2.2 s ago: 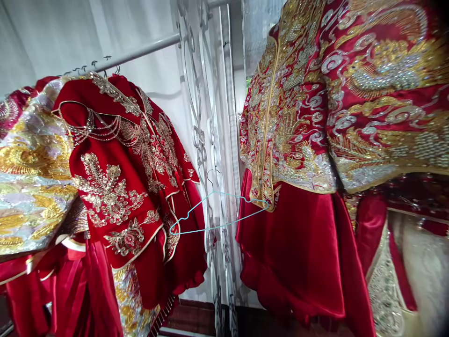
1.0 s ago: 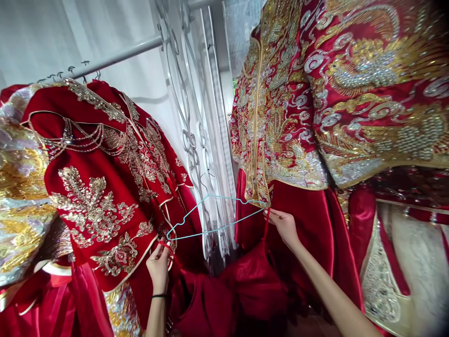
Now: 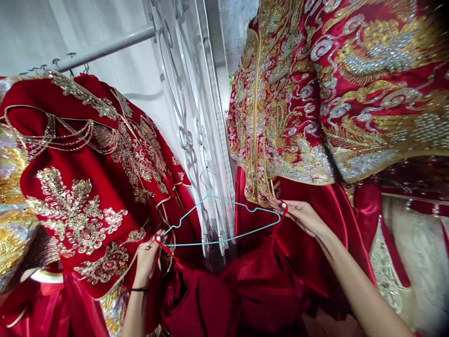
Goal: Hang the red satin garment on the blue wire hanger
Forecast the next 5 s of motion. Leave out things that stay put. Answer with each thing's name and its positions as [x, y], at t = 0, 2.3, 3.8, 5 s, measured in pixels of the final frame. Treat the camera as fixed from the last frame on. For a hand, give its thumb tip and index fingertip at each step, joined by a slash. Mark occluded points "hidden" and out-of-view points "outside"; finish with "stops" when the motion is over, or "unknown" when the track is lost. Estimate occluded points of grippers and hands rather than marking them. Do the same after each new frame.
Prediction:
red satin garment: [228, 292] [233, 313] [238, 317] [231, 286]
left hand: [162, 237]/[161, 231] [182, 325]/[177, 318] [162, 280]/[163, 267] [164, 241]/[163, 238]

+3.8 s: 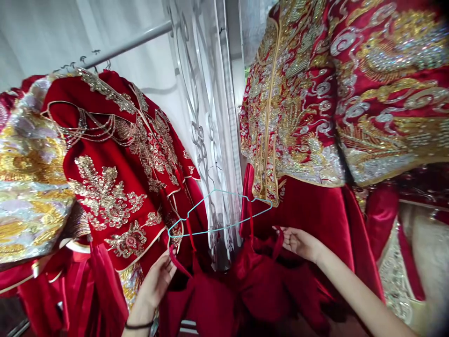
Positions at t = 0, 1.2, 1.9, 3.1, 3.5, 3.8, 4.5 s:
red satin garment: [235, 298] [230, 271] [230, 270] [228, 281] [231, 281] [229, 282] [227, 282]
left hand: [170, 259]/[171, 248] [172, 227]/[172, 224] [173, 225]/[175, 228] [169, 234]/[169, 241] [179, 235]/[173, 238] [166, 249]/[165, 256] [162, 232]/[164, 239]
right hand: [281, 232]/[275, 229] [277, 207]/[273, 203] [272, 204]/[269, 202] [276, 217]/[272, 211] [267, 218]/[270, 222] [283, 227]/[279, 229] [279, 208]/[270, 207]

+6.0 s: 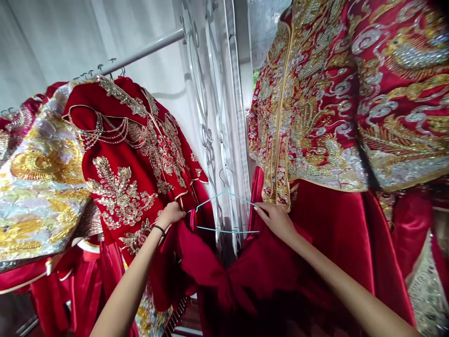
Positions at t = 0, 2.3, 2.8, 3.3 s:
red satin garment: [235, 283] [237, 293] [236, 286] [234, 276]
left hand: [183, 215]/[181, 217] [199, 333]/outside unknown
right hand: [257, 207]/[253, 209] [307, 313]/[302, 309] unknown

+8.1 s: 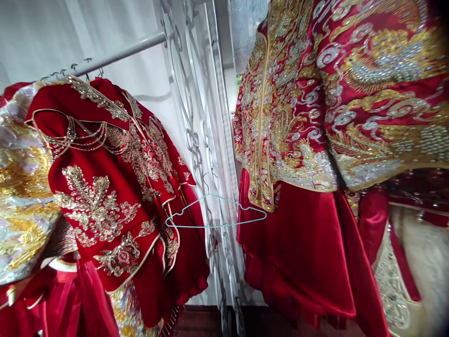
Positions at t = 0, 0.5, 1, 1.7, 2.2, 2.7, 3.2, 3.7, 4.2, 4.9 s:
red satin garment: hidden [229, 331] [235, 314] [226, 295] [225, 294] [231, 299] [232, 316] [237, 312] [240, 318] [241, 316]
blue wire hanger: [214, 211] [214, 211] [214, 211] [216, 217] [214, 221] [219, 219] stops

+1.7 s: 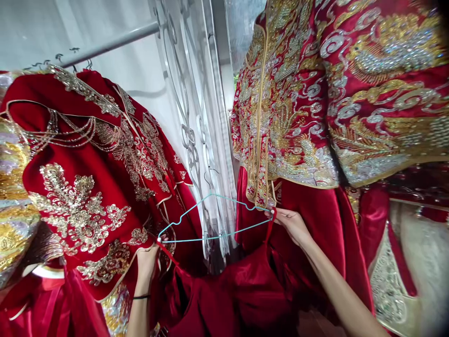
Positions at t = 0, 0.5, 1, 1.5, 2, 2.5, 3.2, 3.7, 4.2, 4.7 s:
red satin garment: [224, 298] [224, 297] [230, 302] [232, 320] [237, 315] [239, 319] [240, 319] [234, 311] [233, 307] [228, 282]
right hand: [272, 211]/[268, 209] [274, 208]/[269, 204] [264, 208]/[261, 210] [257, 216]/[256, 218] [271, 236]/[271, 219] [275, 284]/[277, 290] unknown

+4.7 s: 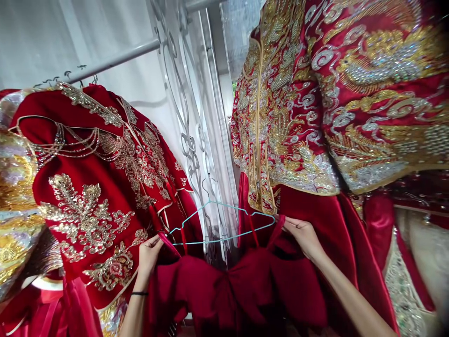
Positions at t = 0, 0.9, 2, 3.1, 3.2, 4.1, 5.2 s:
red satin garment: [230, 295] [232, 297] [235, 312] [232, 305] [231, 304] [230, 290] [228, 313]
left hand: [164, 239]/[164, 235] [182, 235]/[180, 237] [173, 287]/[170, 291] [156, 246]/[153, 254] [155, 244]/[152, 252] [186, 221]/[183, 222] [183, 229]/[185, 228]
right hand: [281, 220]/[277, 216] [253, 214]/[251, 217] [282, 261]/[281, 266] [289, 232]/[289, 238] [290, 230]/[289, 236] [247, 208]/[248, 214] [247, 222]/[248, 219]

